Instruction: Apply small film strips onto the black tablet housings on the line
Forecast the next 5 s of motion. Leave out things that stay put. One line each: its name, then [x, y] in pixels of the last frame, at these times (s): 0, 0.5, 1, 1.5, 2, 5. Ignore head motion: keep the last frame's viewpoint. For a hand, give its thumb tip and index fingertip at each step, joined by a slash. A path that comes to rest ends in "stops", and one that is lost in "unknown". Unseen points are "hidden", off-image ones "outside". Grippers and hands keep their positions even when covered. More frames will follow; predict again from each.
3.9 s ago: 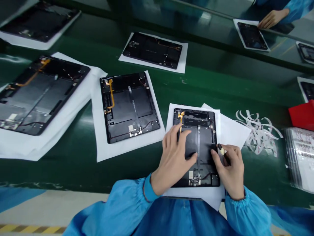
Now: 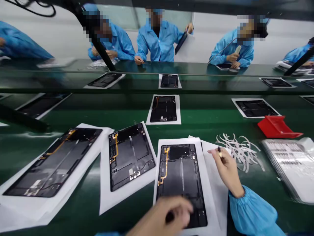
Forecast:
black tweezers with cream grip: [220, 154] [212, 158] [212, 158] [209, 158] [213, 159] [264, 159]
left hand: [188, 194]/[191, 189] [189, 158]/[190, 160] [188, 160]/[188, 163] [188, 160]/[188, 158] [188, 159]/[189, 159] unknown
right hand: [211, 153]/[209, 158] [199, 157]/[199, 158] [199, 157]/[199, 159] [196, 157]/[197, 159] [200, 158]/[201, 159] [255, 160]/[254, 150]

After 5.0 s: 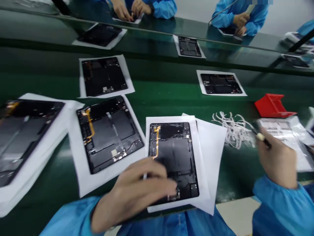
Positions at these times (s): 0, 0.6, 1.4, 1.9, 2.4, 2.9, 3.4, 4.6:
black tweezers with cream grip: [261, 138] [184, 144] [180, 143] [179, 143] [178, 143] [178, 143] [191, 132] [202, 149]
right hand: [252, 139]/[252, 129] [174, 149]/[177, 150] [180, 142]/[174, 143] [180, 142]/[173, 143] [181, 142]/[174, 143] [179, 142]/[173, 141] [185, 130]/[181, 128] [195, 149]/[200, 151]

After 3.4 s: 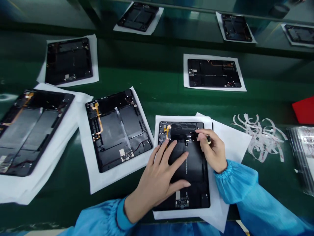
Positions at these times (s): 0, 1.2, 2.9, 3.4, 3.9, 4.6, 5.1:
black tweezers with cream grip: [207, 138] [217, 157] [224, 148] [234, 147] [253, 150] [240, 146] [235, 145]
black tablet housing on white sheet: [182, 165] [182, 166] [96, 48] stops
black tablet housing on white sheet: [214, 73] [214, 73] [189, 68] [192, 157] [193, 168] stops
left hand: [188, 181]/[187, 153] [160, 135]/[159, 139] [169, 58]/[168, 61] [189, 189]/[184, 159] unknown
right hand: [200, 136]/[195, 133] [209, 157]/[214, 158] [216, 144]/[214, 150] [218, 144]/[212, 140] [240, 146]/[229, 146] [221, 143]/[221, 143] [217, 142]/[216, 143]

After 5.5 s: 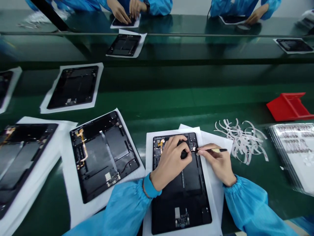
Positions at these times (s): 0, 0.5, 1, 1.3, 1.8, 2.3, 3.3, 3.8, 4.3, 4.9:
black tweezers with cream grip: [215, 151] [220, 153] [227, 148] [181, 152] [189, 190] outside [259, 164] [216, 189] [191, 159] [186, 151]
white film backing strip: hidden hidden hidden hidden [186, 226] [187, 228] [243, 149] hidden hidden hidden
left hand: [187, 152]/[188, 154] [186, 152]/[188, 154] [188, 151]/[189, 148] [164, 176]/[166, 174] outside/[198, 225] outside unknown
right hand: [199, 150]/[199, 151] [203, 151]/[203, 152] [219, 144]/[212, 148] [182, 154]/[179, 151] outside outside/[189, 232] [245, 154]/[237, 150] [211, 178]/[202, 165] [179, 163]/[182, 161] [179, 154]/[181, 154]

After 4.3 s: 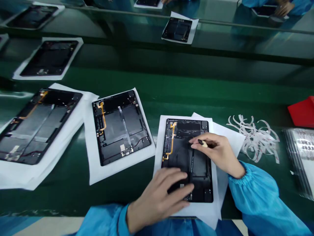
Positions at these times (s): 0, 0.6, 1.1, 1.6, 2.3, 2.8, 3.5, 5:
black tweezers with cream grip: [204, 144] [197, 138] [197, 138] [196, 138] [209, 138] [196, 137] [195, 139] [214, 159]
left hand: [189, 196]/[191, 183] [190, 220]/[193, 188] [191, 211]/[194, 189] [194, 219]/[191, 181] [192, 205]/[191, 179] [191, 204]/[191, 179] [189, 203]/[190, 182] [160, 151]/[160, 155]
right hand: [192, 145]/[194, 144] [190, 140]/[192, 140] [190, 139]/[191, 140] [190, 139]/[191, 139] [193, 141]/[196, 144] [190, 139]/[191, 140] [196, 139]/[189, 139] [206, 158]/[211, 165]

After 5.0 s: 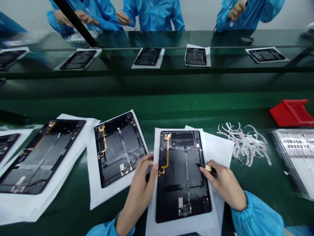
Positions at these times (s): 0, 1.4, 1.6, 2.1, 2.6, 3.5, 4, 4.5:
black tweezers with cream grip: [209, 168] [220, 155] [219, 148] [221, 150] [194, 161] [189, 219] [204, 169] [264, 164]
black tablet housing on white sheet: [182, 174] [138, 92] stops
white film backing strip: hidden [185, 168] [185, 168] [185, 168] [184, 177] [185, 184] [193, 177] hidden
left hand: [157, 166]/[158, 169] [186, 150]/[189, 141] [186, 150]/[189, 143] [185, 149]/[186, 144] [184, 153]/[185, 154] [181, 196]/[191, 197] [168, 230]/[174, 231] unknown
right hand: [201, 168]/[207, 174] [204, 153]/[203, 155] [204, 147]/[204, 147] [209, 147]/[204, 150] [186, 160]/[183, 153] [203, 207]/[184, 190] [209, 172]/[196, 167] [262, 165]/[269, 147]

